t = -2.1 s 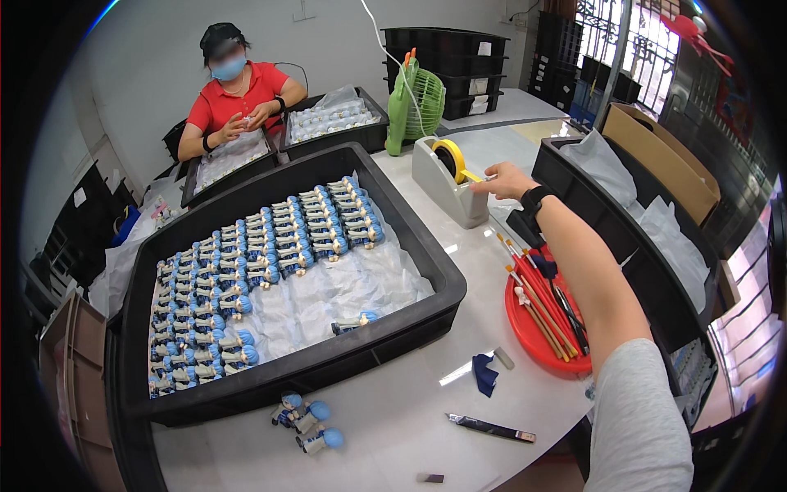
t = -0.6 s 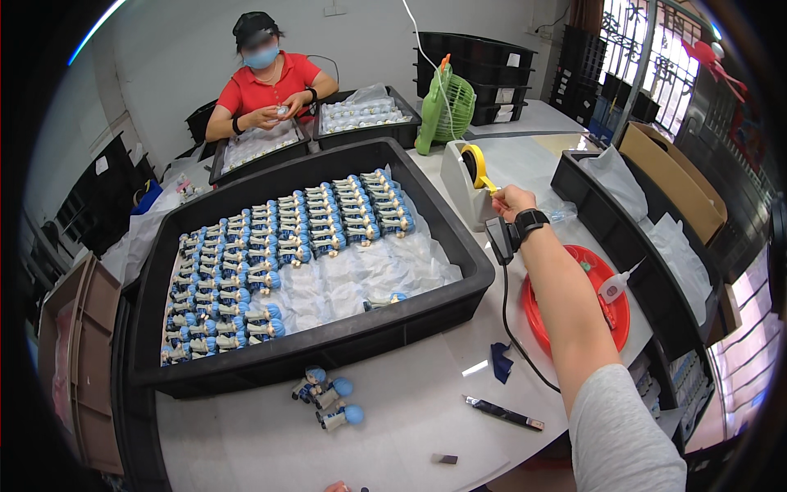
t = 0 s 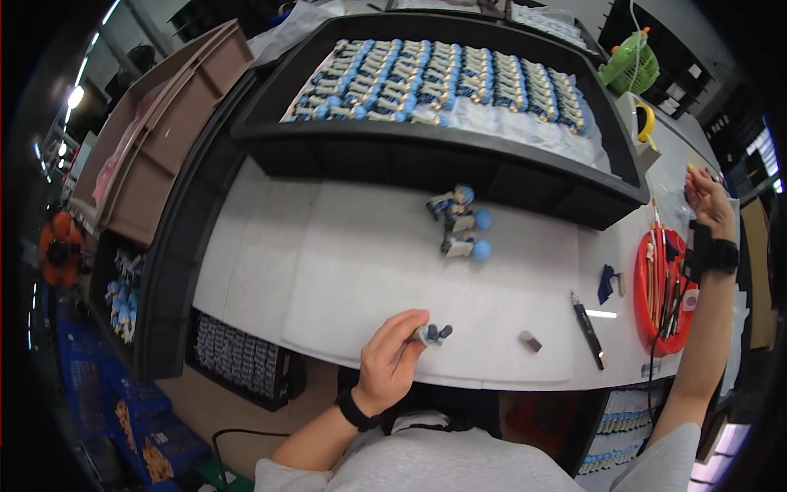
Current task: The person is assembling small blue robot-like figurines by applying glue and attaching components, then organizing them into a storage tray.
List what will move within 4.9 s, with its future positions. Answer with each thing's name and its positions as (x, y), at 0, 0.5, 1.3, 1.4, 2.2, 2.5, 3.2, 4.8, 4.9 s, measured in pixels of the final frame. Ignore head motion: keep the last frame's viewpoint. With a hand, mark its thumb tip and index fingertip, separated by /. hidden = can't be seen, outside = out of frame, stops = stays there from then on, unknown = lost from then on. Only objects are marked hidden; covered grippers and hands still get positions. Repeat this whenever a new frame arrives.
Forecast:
blue-haired figurine: (432, 333) (414, 356) (444, 410) (461, 398) (692, 410) (705, 467) (747, 379) (721, 278) (721, 278)
small piece of yellow tape: (691, 167) (449, 376) hidden hidden hidden hidden hidden hidden hidden
left hand: (419, 341)/(424, 317) (410, 356)/(416, 336) (437, 406)/(462, 404) (448, 393)/(471, 385) (390, 393)/(391, 366) (306, 380)/(301, 360) (377, 316)/(370, 295) (362, 327)/(339, 313) (370, 321)/(355, 309)
right hand: (694, 172)/(695, 168) (457, 378)/(467, 336) (468, 431)/(465, 379) (487, 425)/(491, 379) (688, 419)/(695, 398) (699, 470)/(708, 451) (736, 389)/(744, 381) (723, 279)/(721, 279) (744, 269)/(742, 266)

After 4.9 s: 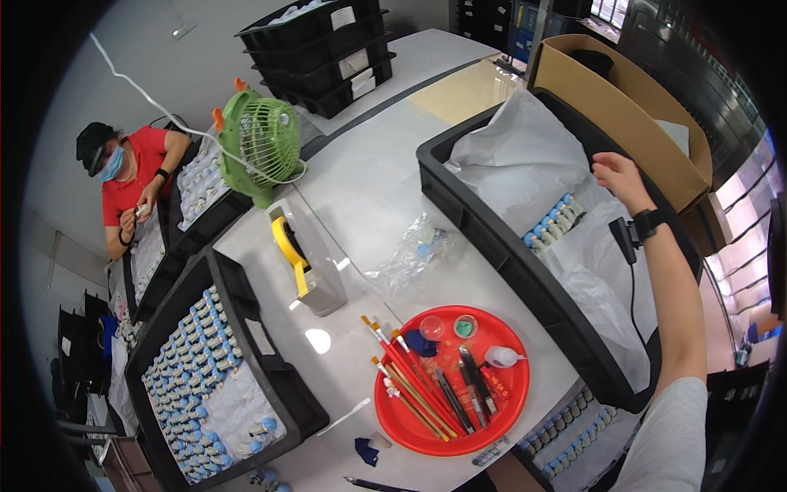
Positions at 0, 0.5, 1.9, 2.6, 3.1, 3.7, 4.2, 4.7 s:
right hand: (597, 166)/(593, 159) (624, 475)/(647, 456) outside outside outside outside outside outside

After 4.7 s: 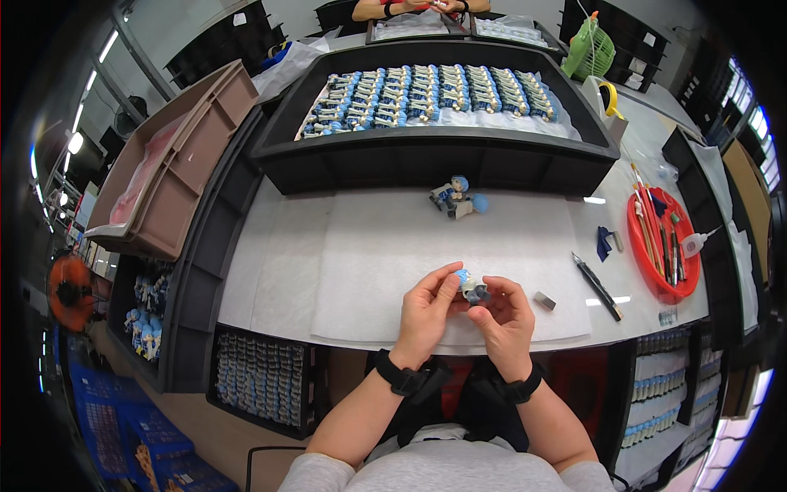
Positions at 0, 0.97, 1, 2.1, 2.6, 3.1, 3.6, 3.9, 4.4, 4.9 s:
blue-haired figurine: (471, 288) (661, 353) (680, 364) (678, 442) (668, 431) (670, 446) stops
white tissue paper sheet: hidden (653, 447) (653, 447) (653, 447) (653, 447) (653, 447) (653, 432) (647, 428) stops
left hand: (454, 276)/(463, 264) (416, 265)/(421, 250) (415, 265)/(419, 251) (415, 259)/(417, 252) (427, 267)/(429, 265) (431, 269)/(434, 261) (423, 266)/(424, 254) (420, 264)/(420, 251) (421, 268)/(422, 257) (414, 268)/(420, 258)
right hand: (467, 312)/(486, 279) (653, 364)/(666, 348) (669, 383)/(680, 370) (673, 444)/(678, 442) (667, 433)/(670, 430) (651, 460)/(653, 457) (609, 437)/(624, 427) (618, 457)/(623, 452) (618, 454)/(620, 447) (639, 439)/(640, 437)

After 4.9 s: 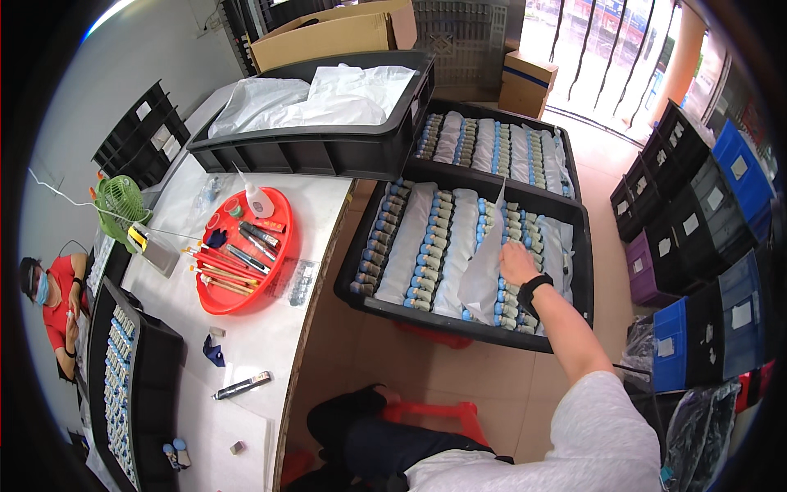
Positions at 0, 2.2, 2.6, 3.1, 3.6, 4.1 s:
white tissue paper sheet: (484, 262) (521, 258) (523, 261) (525, 270) (524, 268) (518, 267)
right hand: (503, 263)/(502, 259) (547, 292)/(544, 272) (549, 267)/(551, 259) (506, 220)/(523, 205) (524, 217)/(533, 205) (519, 249)/(525, 254)

